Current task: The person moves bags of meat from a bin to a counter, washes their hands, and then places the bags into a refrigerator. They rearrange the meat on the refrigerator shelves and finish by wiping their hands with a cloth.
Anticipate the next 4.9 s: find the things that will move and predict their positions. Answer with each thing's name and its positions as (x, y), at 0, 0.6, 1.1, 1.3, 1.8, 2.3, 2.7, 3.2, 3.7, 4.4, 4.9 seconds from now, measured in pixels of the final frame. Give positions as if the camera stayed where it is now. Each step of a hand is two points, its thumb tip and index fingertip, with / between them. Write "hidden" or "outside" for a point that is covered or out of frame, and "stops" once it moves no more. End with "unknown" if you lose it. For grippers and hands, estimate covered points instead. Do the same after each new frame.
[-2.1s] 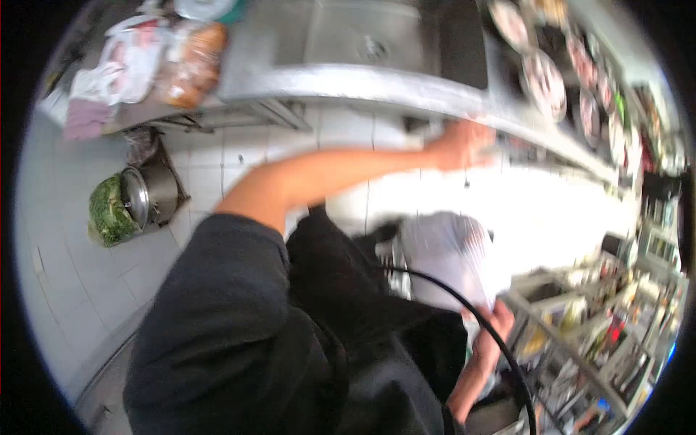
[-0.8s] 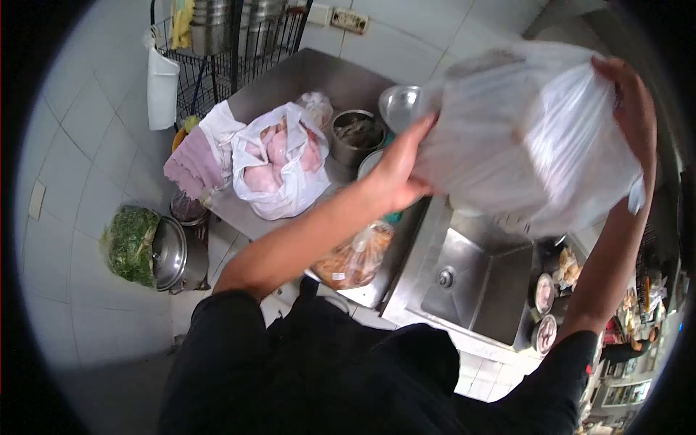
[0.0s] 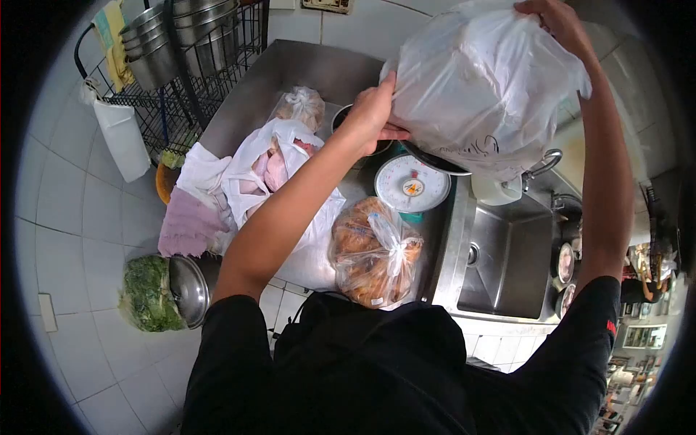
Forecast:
large white plastic bag of meat with handwriting: (484, 92) (484, 110) (490, 95) (493, 95) (488, 97) (472, 105) (464, 116) (479, 96) (480, 94) (476, 98) (482, 98)
left hand: (392, 72)/(403, 93) (411, 69)/(401, 76) (408, 68)/(412, 74) (410, 66)/(414, 74) (412, 67)/(418, 74) (426, 39)/(431, 52) (434, 32)/(443, 51) (426, 21)/(433, 43) (423, 37)/(439, 46) (415, 27)/(431, 39) (401, 50)/(418, 64)
right hand: (526, 22)/(524, 12) (514, 37)/(514, 41) (513, 34)/(513, 43) (532, 35)/(523, 48) (555, 123)/(532, 112) (523, 143)/(505, 133) (534, 165)/(511, 152) (531, 158)/(511, 143) (555, 134)/(532, 112) (558, 113)/(534, 100) (544, 123)/(523, 117)

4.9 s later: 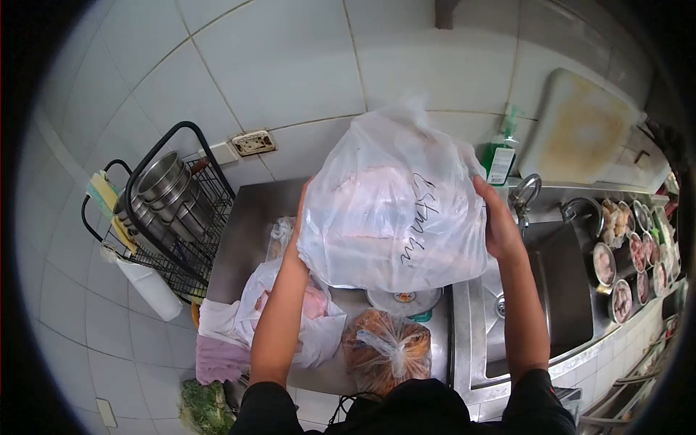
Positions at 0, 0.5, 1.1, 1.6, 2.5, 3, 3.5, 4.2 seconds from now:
large white plastic bag of meat with handwriting: (391, 201) (401, 204) (402, 208) (400, 211) (435, 289) stops
left hand: (312, 182)/(339, 182) (343, 110)/(364, 133) (350, 112)/(364, 125) (325, 137)/(349, 144) (311, 369)/(309, 353) (387, 383)/(378, 364) (413, 386)/(421, 369) (392, 378)/(388, 359)
right hand: (480, 177)/(458, 181) (495, 228)/(475, 231) (489, 167)/(457, 168) (466, 131)/(438, 137) (484, 334)/(483, 328) (453, 377)/(467, 362) (450, 375)/(467, 361) unknown

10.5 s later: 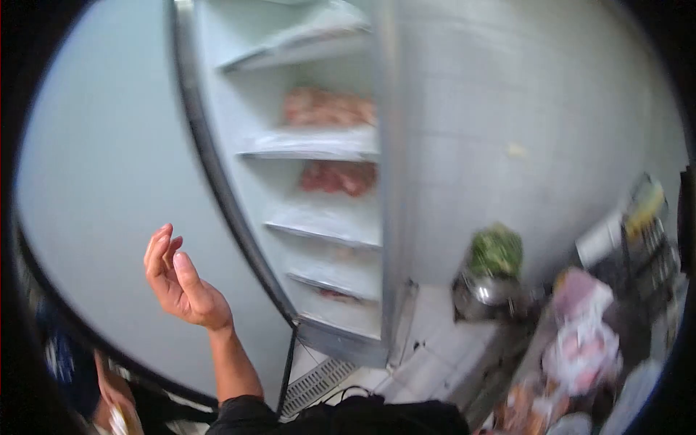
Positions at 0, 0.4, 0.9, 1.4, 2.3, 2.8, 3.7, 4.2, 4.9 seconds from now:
large white plastic bag of meat with handwriting: hidden hidden hidden hidden hidden hidden hidden (565, 305) (258, 162)

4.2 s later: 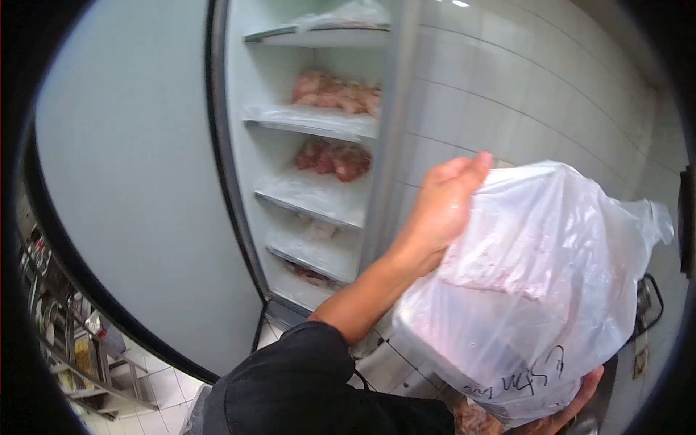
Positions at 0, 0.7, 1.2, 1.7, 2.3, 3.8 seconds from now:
large white plastic bag of meat with handwriting: (527, 288) (248, 120) (286, 82) (290, 81) (293, 84) (289, 89)
left hand: (493, 158)/(500, 179) (187, 72)/(210, 76) (268, 81)/(257, 80) (268, 90)/(251, 83) (252, 74)/(244, 74) (255, 103)/(242, 89)
right hand: (590, 375)/(603, 343) (327, 92)/(324, 93) (311, 70)/(338, 56) (273, 94)/(272, 67) (268, 87)/(272, 68) (325, 52)/(329, 48)

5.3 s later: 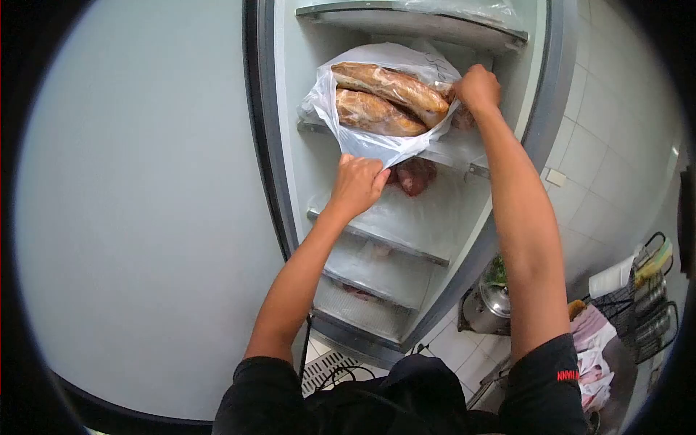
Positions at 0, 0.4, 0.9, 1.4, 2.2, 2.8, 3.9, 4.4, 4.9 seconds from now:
large white plastic bag of meat with handwriting: (383, 100) (396, 92) stops
plastic-wrapped slab of orange-brown meat: (391, 85) (386, 84) (354, 83) (388, 95) (352, 132) outside hidden hidden hidden
plastic-wrapped slab of orange-brown meat: hidden hidden hidden hidden hidden (391, 100) (390, 91) (417, 86) (426, 137)
left hand: (388, 173)/(375, 179) (389, 107)/(369, 95) (364, 114)/(340, 95) (367, 62)/(370, 68) (308, 181)/(308, 108) (333, 17)/(336, 19) (369, 64)/(364, 76) (371, 54)/(370, 55) (384, 145)/(358, 129)
right hand: (465, 80)/(467, 79) (428, 123)/(434, 98) (389, 106)/(393, 81) (415, 104)/(420, 109) (382, 204)/(414, 147) outside (433, 123)/(438, 106) (439, 120)/(433, 123) (439, 144)/(430, 137)

